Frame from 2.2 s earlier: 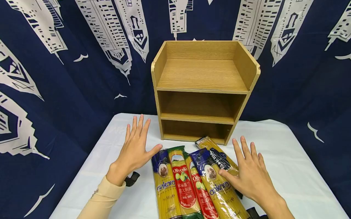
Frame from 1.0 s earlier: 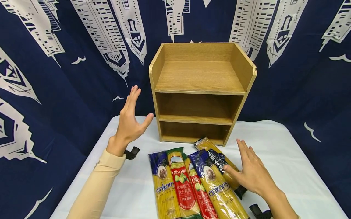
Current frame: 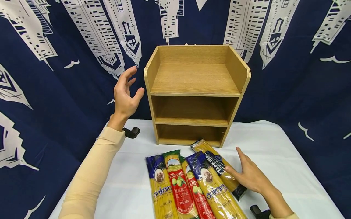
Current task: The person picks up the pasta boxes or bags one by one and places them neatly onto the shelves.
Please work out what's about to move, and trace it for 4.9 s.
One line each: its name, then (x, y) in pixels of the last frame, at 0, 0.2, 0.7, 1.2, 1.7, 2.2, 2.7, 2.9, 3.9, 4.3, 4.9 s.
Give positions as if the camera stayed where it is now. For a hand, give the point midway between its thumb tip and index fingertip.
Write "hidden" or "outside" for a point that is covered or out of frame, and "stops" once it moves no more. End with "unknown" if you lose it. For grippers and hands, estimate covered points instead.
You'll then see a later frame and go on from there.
La Sicilia spaghetti bag with navy label: (218, 165) (218, 165) (218, 165) (220, 166) (222, 167) (223, 168) (223, 169) (225, 170) (233, 168) (233, 161) (235, 143)
left hand: (143, 78) (144, 73) (147, 70) (151, 70) stops
right hand: (235, 157) (235, 157) (233, 159) (230, 168) (232, 178) (234, 179) (232, 177) (234, 178) (244, 178) (246, 176) (247, 158)

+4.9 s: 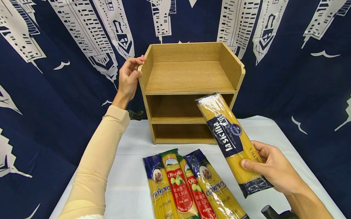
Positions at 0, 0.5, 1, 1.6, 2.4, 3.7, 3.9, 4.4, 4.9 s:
La Sicilia spaghetti bag with navy label: (231, 141) (231, 121) (231, 108) (227, 95) (227, 93) (222, 85) (221, 82) (220, 78) (218, 74)
right hand: (243, 155) (241, 137) (240, 122) (234, 105) (240, 112) (234, 101) (234, 99) (234, 94) (232, 90)

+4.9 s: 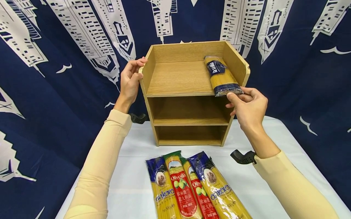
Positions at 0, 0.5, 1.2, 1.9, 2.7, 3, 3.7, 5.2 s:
right hand: (236, 91) (238, 91) (237, 117) (238, 146) (230, 178) (226, 190) (228, 204) (223, 204)

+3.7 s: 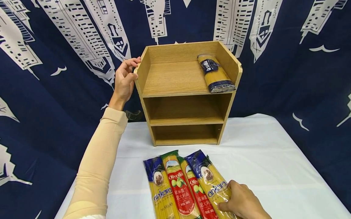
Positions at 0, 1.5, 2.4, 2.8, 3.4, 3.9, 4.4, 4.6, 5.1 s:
blue and yellow Ankara spaghetti bag: (217, 189) (216, 192) (214, 185) (217, 171) (210, 152) (204, 127) (199, 115) (198, 109) (194, 94)
right hand: (225, 200) (220, 201) (221, 192) (222, 179) (216, 158) (209, 135) (205, 122) (204, 116) (202, 100)

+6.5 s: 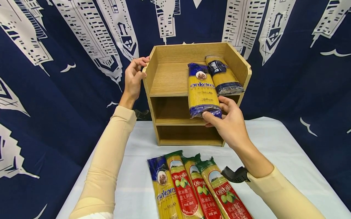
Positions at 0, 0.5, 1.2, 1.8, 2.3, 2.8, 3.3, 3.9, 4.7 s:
blue and yellow Ankara spaghetti bag: (203, 89) (200, 81) (201, 76) stops
right hand: (215, 105) (214, 98) (215, 93) (215, 103) (204, 132) (186, 160) (174, 185) (171, 194) (169, 199)

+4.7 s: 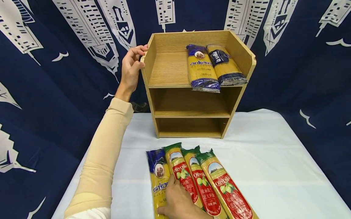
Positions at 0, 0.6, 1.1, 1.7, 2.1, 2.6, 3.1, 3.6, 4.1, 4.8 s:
blue and yellow Ankara spaghetti bag: (161, 189) (162, 187) (161, 187) (163, 186) (168, 182) (176, 173) (183, 152) (180, 119) (176, 104) (176, 89)
right hand: (169, 192) (171, 196) (166, 200) (165, 196) (170, 191) (177, 181) (184, 159) (181, 127) (176, 109) (176, 93)

